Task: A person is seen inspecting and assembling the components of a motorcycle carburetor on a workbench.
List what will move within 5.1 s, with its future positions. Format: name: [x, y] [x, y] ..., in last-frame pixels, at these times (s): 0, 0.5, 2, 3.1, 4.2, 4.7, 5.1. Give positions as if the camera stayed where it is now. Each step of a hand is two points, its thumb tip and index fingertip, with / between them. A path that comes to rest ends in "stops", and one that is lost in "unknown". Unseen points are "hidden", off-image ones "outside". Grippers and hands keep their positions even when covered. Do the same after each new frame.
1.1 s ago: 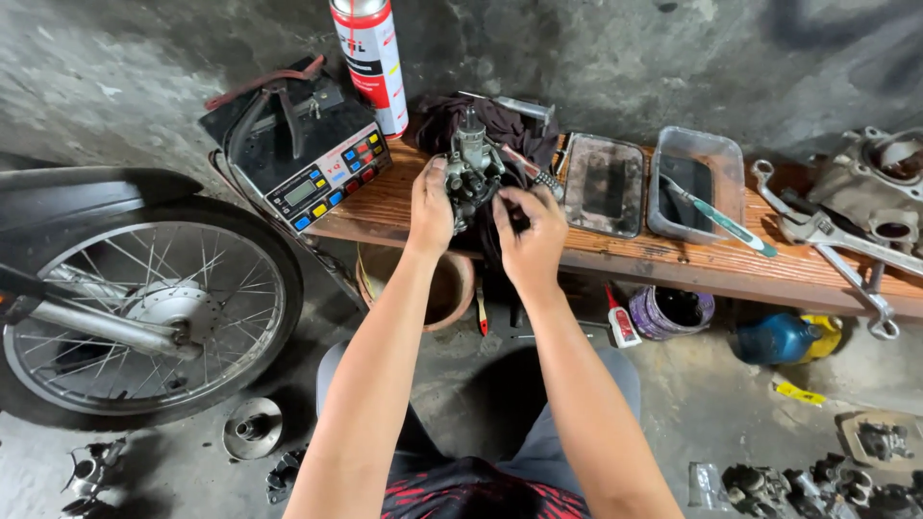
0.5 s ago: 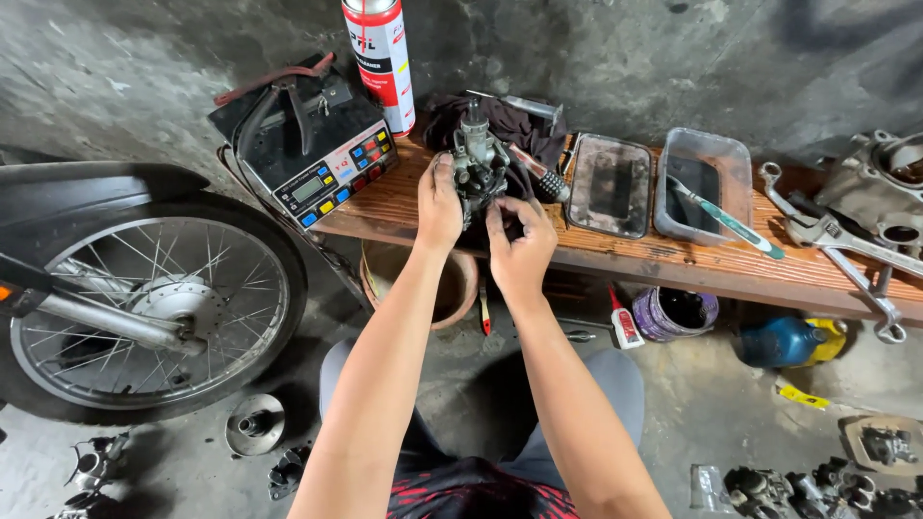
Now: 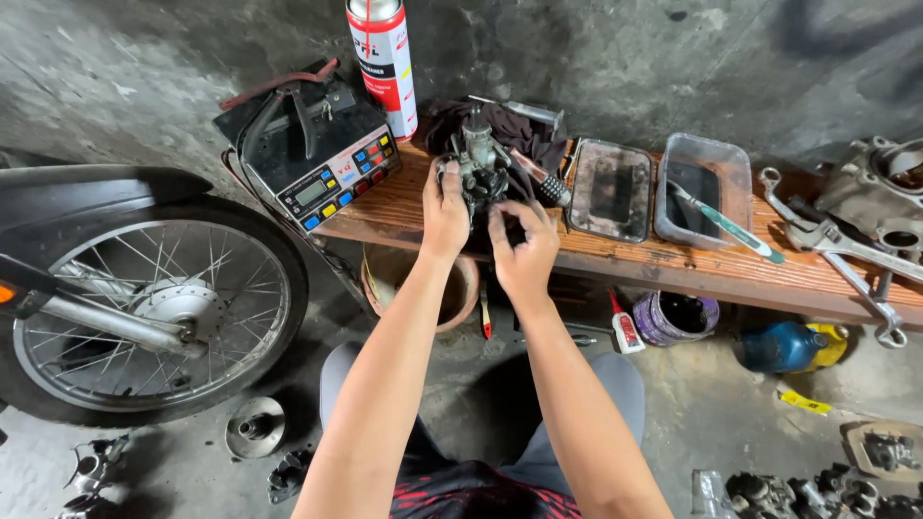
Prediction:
metal carburetor with black hose: [480, 167] [480, 168] [481, 165] [483, 165] [462, 171] stops
left hand: [445, 165]/[457, 162] [454, 165]/[455, 152] [495, 185]/[458, 158] [502, 188]/[459, 160] [485, 195]/[447, 175] [444, 214]/[454, 179] [440, 211]/[458, 177]
right hand: [492, 209]/[494, 209] [484, 215]/[491, 219] [507, 173]/[506, 169] [524, 179]/[514, 179] [512, 186]/[513, 186] [484, 184]/[483, 181] [484, 176]/[488, 176]

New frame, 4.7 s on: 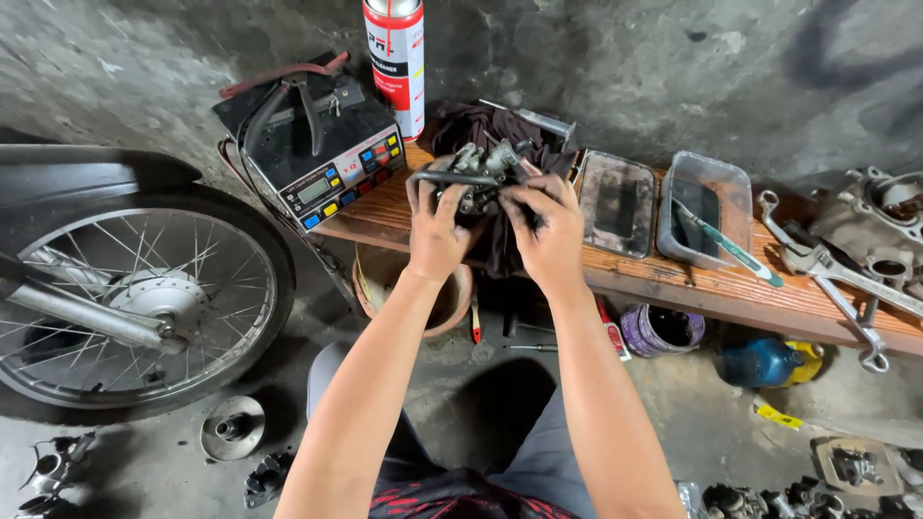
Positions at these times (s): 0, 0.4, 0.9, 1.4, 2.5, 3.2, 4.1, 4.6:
metal carburetor with black hose: [475, 177] [475, 180] [474, 177] [477, 178] [475, 185] [497, 189] [469, 175] [469, 172]
left hand: [451, 221]/[466, 186] [448, 218]/[471, 185] [465, 203]/[469, 178] [450, 213]/[474, 185] [441, 183]/[432, 172] [457, 183]/[472, 162] [479, 179]/[448, 157] [488, 172]/[454, 153]
right hand: [502, 195]/[501, 192] [502, 187]/[505, 187] [503, 187]/[503, 183] [502, 188]/[502, 185] [530, 210]/[538, 198] [489, 252]/[528, 190] [518, 214]/[524, 207] [497, 202]/[503, 195]

